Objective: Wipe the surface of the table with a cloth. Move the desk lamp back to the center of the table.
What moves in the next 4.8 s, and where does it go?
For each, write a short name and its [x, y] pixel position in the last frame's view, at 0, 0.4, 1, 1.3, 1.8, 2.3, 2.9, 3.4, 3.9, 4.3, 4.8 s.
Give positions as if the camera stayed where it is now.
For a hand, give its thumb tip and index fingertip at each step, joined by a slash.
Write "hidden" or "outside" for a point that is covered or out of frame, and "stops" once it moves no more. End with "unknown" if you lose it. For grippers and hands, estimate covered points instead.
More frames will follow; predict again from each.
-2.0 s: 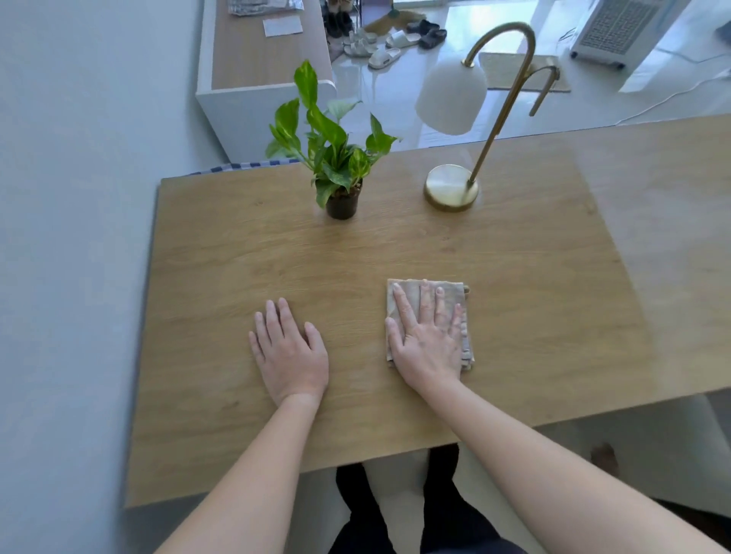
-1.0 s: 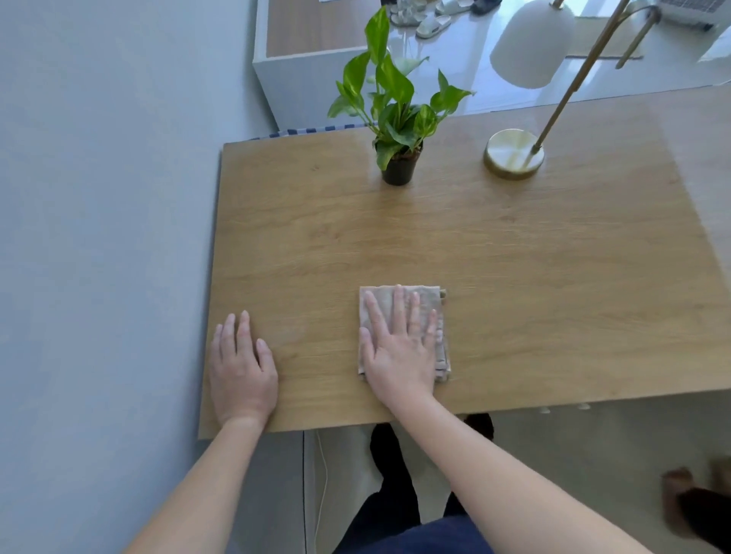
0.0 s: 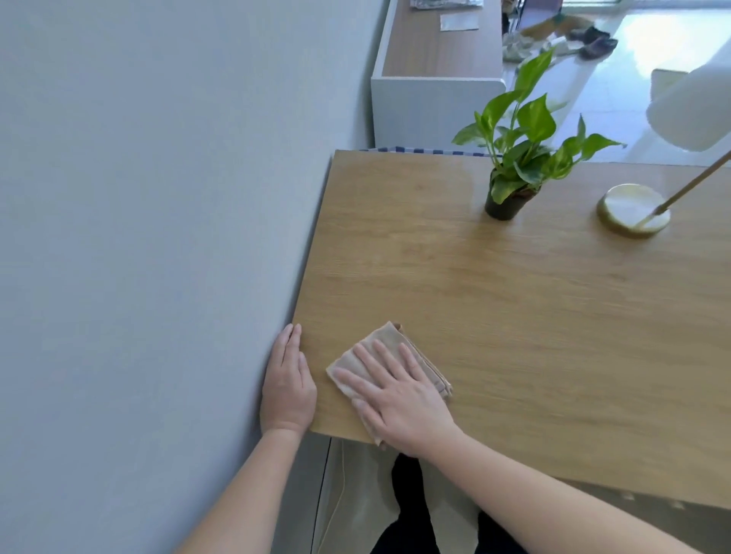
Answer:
folded beige cloth: [389, 380] [548, 353] [548, 403] [549, 408] [552, 411] [546, 407] stops
brass desk lamp with white shade: [706, 174] [706, 174] [706, 174] [706, 174] [706, 174] [706, 174] [706, 174] outside [697, 148] [711, 160] [728, 225]
left hand: [296, 356]/[294, 330] [375, 346]/[362, 315] [400, 344]/[385, 311] [400, 345]/[385, 311] [401, 345]/[386, 310] [433, 321]/[432, 309] [703, 177]/[684, 163] outside outside outside outside
right hand: [358, 397]/[341, 366] [515, 346]/[514, 311] [517, 396]/[531, 356] [516, 403]/[530, 363] [527, 402]/[545, 358] [656, 370]/[640, 365] outside outside [721, 170]/[707, 177] outside/[722, 195] outside

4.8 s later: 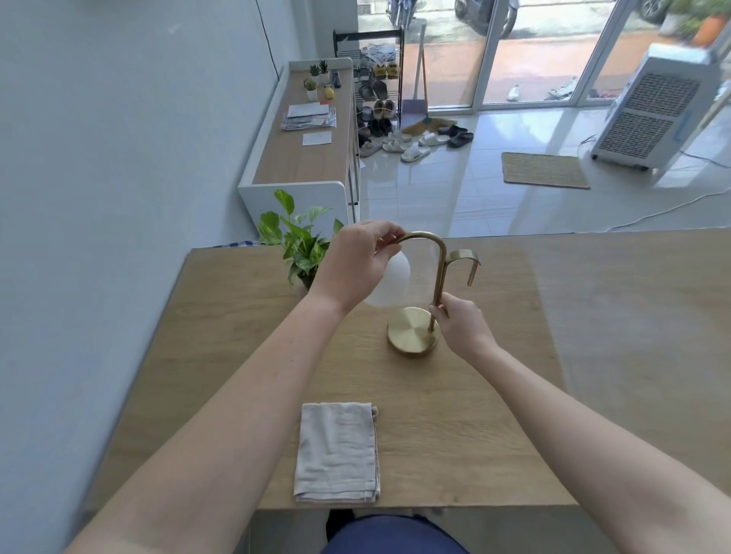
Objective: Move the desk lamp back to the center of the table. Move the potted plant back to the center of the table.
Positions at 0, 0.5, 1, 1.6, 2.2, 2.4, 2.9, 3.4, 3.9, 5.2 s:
brass desk lamp with white shade: [439, 286] [445, 310] [458, 315] stops
green potted plant: [305, 249] [305, 249] [305, 249] [305, 249] [305, 249] [305, 249] [305, 249] [305, 247] [297, 258] [288, 315]
left hand: [395, 246]/[401, 234] [398, 283]/[405, 269] [415, 288]/[423, 274] [419, 289]/[426, 271] [275, 300]/[289, 301] [253, 298]/[269, 298] [267, 257]/[281, 265] [272, 259]/[291, 261] [262, 271]/[284, 273] [245, 330]/[271, 329]
right hand: [435, 307]/[433, 314] [439, 334]/[441, 344] [450, 343]/[449, 349] [448, 341]/[448, 349] [420, 364]/[421, 381] [365, 351]/[358, 361] [331, 266]/[326, 265] [330, 260]/[323, 259] [322, 272]/[322, 270] [314, 329]/[312, 323]

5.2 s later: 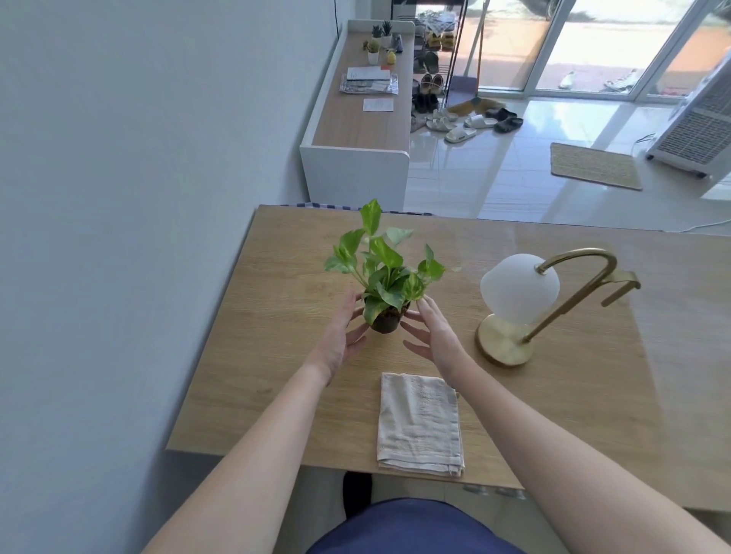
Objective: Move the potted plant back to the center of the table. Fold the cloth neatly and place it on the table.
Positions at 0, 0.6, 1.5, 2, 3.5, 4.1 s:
folded beige cloth: [420, 423] [420, 423] [418, 421] [419, 422] [571, 440] [568, 438]
green potted plant: [386, 281] [387, 296] stops
left hand: [353, 290]/[368, 293] [354, 299]/[367, 302] [389, 379]/[388, 373] [392, 379]/[390, 380] [552, 395]/[554, 391] [559, 468]/[543, 399]
right hand: [417, 297]/[409, 292] [423, 308]/[413, 307] [447, 382]/[448, 384] [448, 385]/[454, 390] [616, 406]/[612, 408] [584, 470]/[581, 425]

